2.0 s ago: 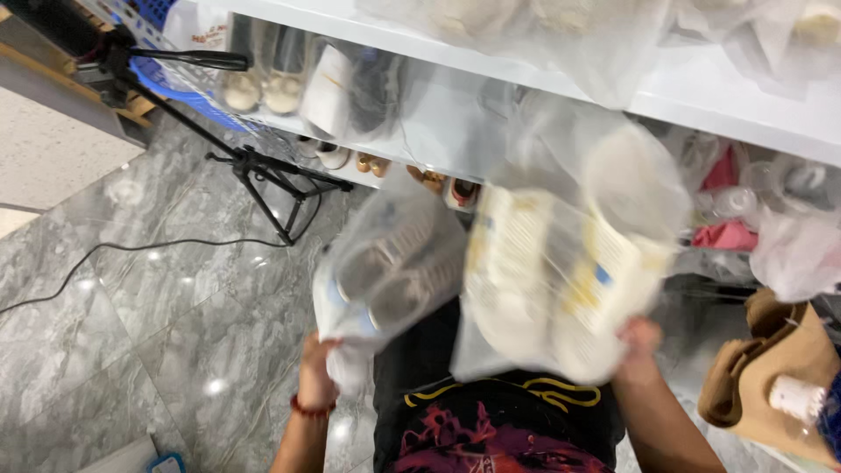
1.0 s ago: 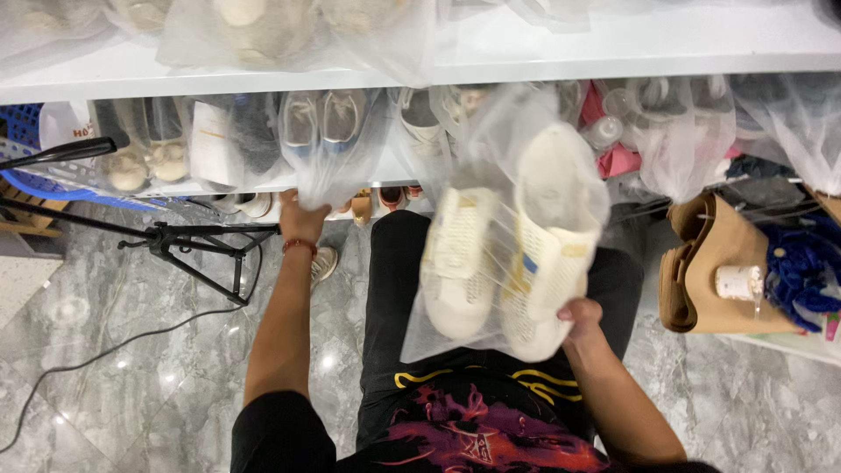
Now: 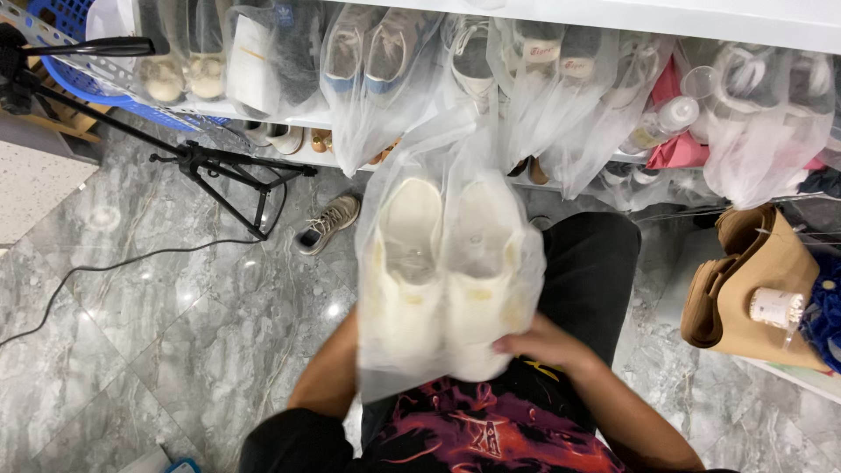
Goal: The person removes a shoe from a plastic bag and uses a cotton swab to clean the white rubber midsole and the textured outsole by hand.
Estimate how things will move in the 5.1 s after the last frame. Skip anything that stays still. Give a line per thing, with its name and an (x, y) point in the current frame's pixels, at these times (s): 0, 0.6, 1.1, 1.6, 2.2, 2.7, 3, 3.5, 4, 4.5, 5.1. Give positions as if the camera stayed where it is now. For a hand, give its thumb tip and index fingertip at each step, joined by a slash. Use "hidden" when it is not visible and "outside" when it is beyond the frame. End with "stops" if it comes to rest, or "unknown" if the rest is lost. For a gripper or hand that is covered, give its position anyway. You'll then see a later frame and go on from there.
translucent drawstring shoe bag: (447, 250) (423, 276) (464, 276) (465, 261) (466, 288) (456, 294) (490, 281) (529, 293) (528, 251) (439, 236) (388, 156)
cream mesh shoe with yellow and blue stripes: (481, 276) (441, 306) (441, 313) (431, 310) (434, 322) (423, 330) (454, 312) (486, 311) (515, 288) (563, 304) (621, 260)
cream mesh shoe with yellow and blue stripes: (405, 269) (388, 273) (402, 272) (402, 264) (414, 273) (412, 281) (450, 251) (520, 253) (545, 222) (587, 244) (692, 215)
left hand: (406, 234)/(437, 231) (374, 232)/(406, 238) (398, 235)/(420, 250) (398, 232)/(416, 244) (415, 241)/(425, 259) (440, 239)/(454, 260) (359, 222)/(407, 241) (397, 211)/(396, 221) (366, 176)/(368, 192) (273, 190)/(280, 201) (290, 58)/(337, 41)
right hand: (498, 347)/(478, 308) (516, 210)/(517, 195) (637, 217)/(633, 206) (617, 207)/(606, 191) (558, 296)/(536, 279) (475, 309)/(455, 287) (502, 288)/(492, 260) (549, 312)/(540, 284) (588, 294)/(590, 260) (634, 286)/(640, 283) (704, 287)/(709, 277)

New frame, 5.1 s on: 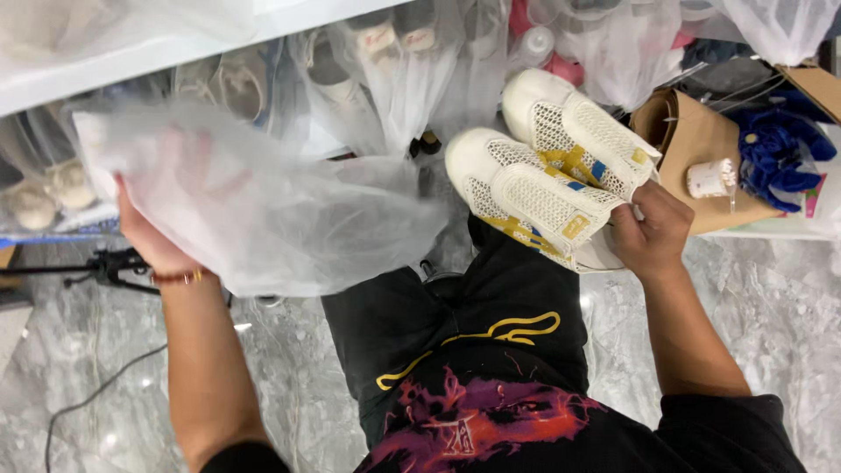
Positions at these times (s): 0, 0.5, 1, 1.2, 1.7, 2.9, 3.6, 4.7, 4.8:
translucent drawstring shoe bag: (269, 210) (205, 130) (211, 116) stops
cream mesh shoe with yellow and blue stripes: (536, 204) (516, 208) (440, 206) (415, 212) (393, 224) (426, 254) (437, 272) (468, 243) (463, 244)
cream mesh shoe with yellow and blue stripes: (578, 134) (558, 137) (473, 135) (440, 149) (428, 164) (472, 165) (472, 176) (438, 180) (439, 178)
left hand: (112, 172)/(161, 129) outside (371, 219)/(393, 168) (346, 207)/(392, 172) (325, 204)/(372, 171) (355, 270)/(334, 196) (392, 305)/(348, 239) (416, 276)/(366, 200) (410, 283)/(356, 202)
right hand: (617, 197)/(616, 186) (598, 204)/(598, 191) (517, 189)/(516, 182) (455, 193)/(472, 195) (439, 222)/(448, 211) (504, 230)/(512, 216) (498, 232)/(506, 213) (503, 206)/(494, 203) (501, 207)/(493, 205)

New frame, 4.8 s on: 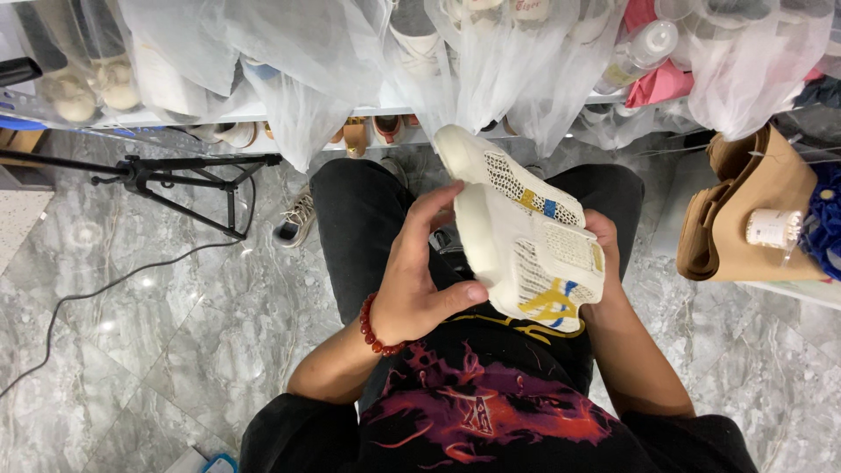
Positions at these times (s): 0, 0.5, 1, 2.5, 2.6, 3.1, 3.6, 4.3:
cream mesh shoe with yellow and blue stripes: (528, 260) (388, 265) (405, 290) (437, 263) (433, 261) (439, 262) (435, 254) (479, 246)
cream mesh shoe with yellow and blue stripes: (510, 180) (496, 218) (586, 30) (576, 32) stops
cotton swab: hidden hidden hidden hidden (590, 129) (600, 170) (612, 167) (627, 334)
left hand: (486, 294)/(450, 193) (294, 227)/(354, 177) (325, 236)/(393, 210) (380, 205)/(441, 192) (375, 206)/(434, 192) (382, 207)/(444, 192) (387, 192)/(449, 185) (455, 170)/(513, 182)
right hand: (564, 229)/(558, 225) (529, 250)/(530, 225) outside (580, 110)/(584, 102) (585, 125)/(593, 117) (597, 178)/(597, 170) (608, 188)/(612, 180) (637, 340)/(644, 339)

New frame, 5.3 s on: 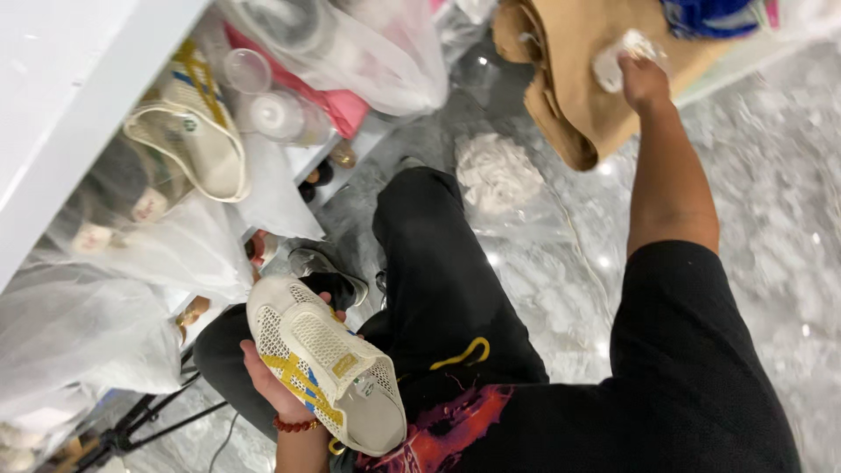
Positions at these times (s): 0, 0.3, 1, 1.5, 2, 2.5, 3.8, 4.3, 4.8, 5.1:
cream mesh shoe with yellow and blue stripes: (323, 363) (329, 345) (329, 344) (286, 392) (265, 434) (266, 432) (272, 422) (279, 420) stops
cotton swab: hidden hidden (650, 43) (311, 134) (262, 105) (258, 84) (254, 81) (253, 85) (256, 78) (268, 72)
left hand: (240, 345)/(296, 290) (248, 328)/(301, 278) (250, 327)/(308, 280) (210, 420)/(261, 333) (194, 469)/(237, 373) (192, 465)/(236, 371) (204, 455)/(242, 371) (208, 449)/(245, 368) stops
right hand: (615, 46)/(621, 55) (596, 46)/(629, 50) (639, 52)/(642, 45) (330, 139)/(326, 136) (276, 102)/(273, 99) (265, 92)/(261, 91) (266, 85)/(263, 88) (262, 90)/(259, 93) (258, 86)/(264, 90) (267, 80)/(273, 81)

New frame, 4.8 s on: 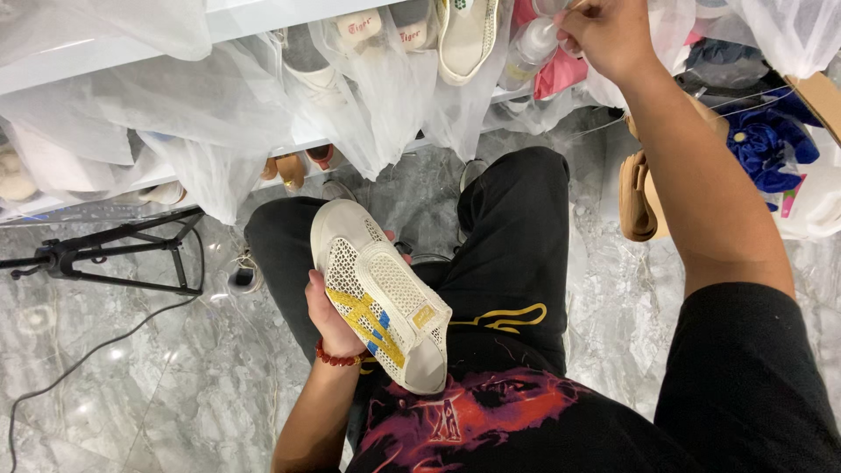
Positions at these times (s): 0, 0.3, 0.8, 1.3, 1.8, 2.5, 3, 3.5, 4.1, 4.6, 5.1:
cream mesh shoe with yellow and blue stripes: (380, 296) (382, 295) (391, 291) (405, 320) (401, 353) (395, 352) (391, 346) (393, 349) (390, 348) (376, 345) (372, 334)
cotton swab: (568, 12) (580, 15) (562, 47) (489, 275) (455, 312) (421, 339) (412, 346) (413, 323) (411, 323) (402, 342) (399, 332)
left hand: (306, 273)/(368, 227) (306, 271)/(369, 226) (332, 277)/(392, 218) (354, 341)/(399, 236) (374, 413)/(387, 279) (361, 401)/(385, 280) (361, 395)/(381, 275) (379, 406)/(388, 284) (377, 400)/(386, 284) (344, 371)/(367, 263) (338, 348)/(363, 253)
right hand: (562, 18)/(562, 25) (571, 20)/(574, 24) (575, 54)/(578, 58) (484, 281)/(482, 268) (444, 312)/(446, 303) (414, 335)/(427, 330) (410, 336)/(421, 335) (407, 326)/(423, 327) (399, 316)/(420, 317) (393, 338)/(403, 333) (391, 333)/(403, 329)

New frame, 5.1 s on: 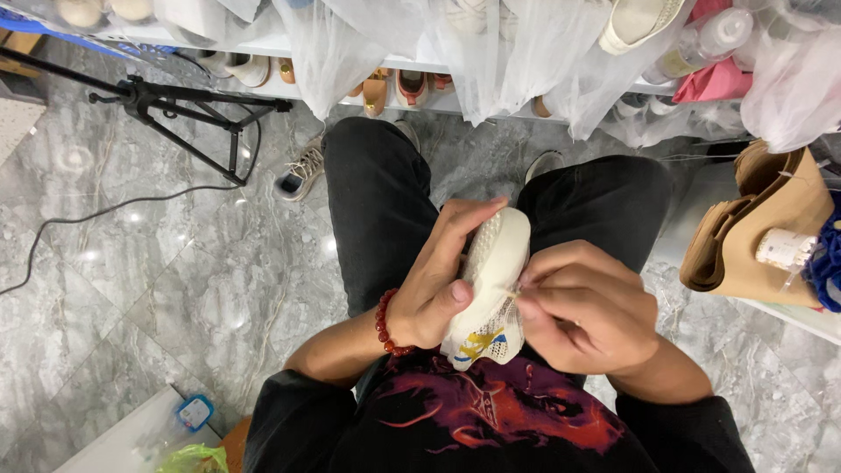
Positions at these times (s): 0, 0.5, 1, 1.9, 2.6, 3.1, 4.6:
cotton swab: (520, 297) (524, 293) (525, 302) (526, 294) (515, 299) (504, 310) (514, 308)
left hand: (462, 290)/(496, 204) (464, 285)/(495, 197) (462, 286)/(495, 198) (464, 290)/(489, 206) (461, 287)/(484, 200) (461, 287)/(482, 199) (469, 295)/(478, 205)
right hand: (509, 295)/(528, 296) (508, 292)/(527, 294) (511, 294)/(534, 296) (510, 293)/(534, 310) (502, 300)/(527, 319) (499, 297)/(533, 322) (506, 303)/(540, 317)

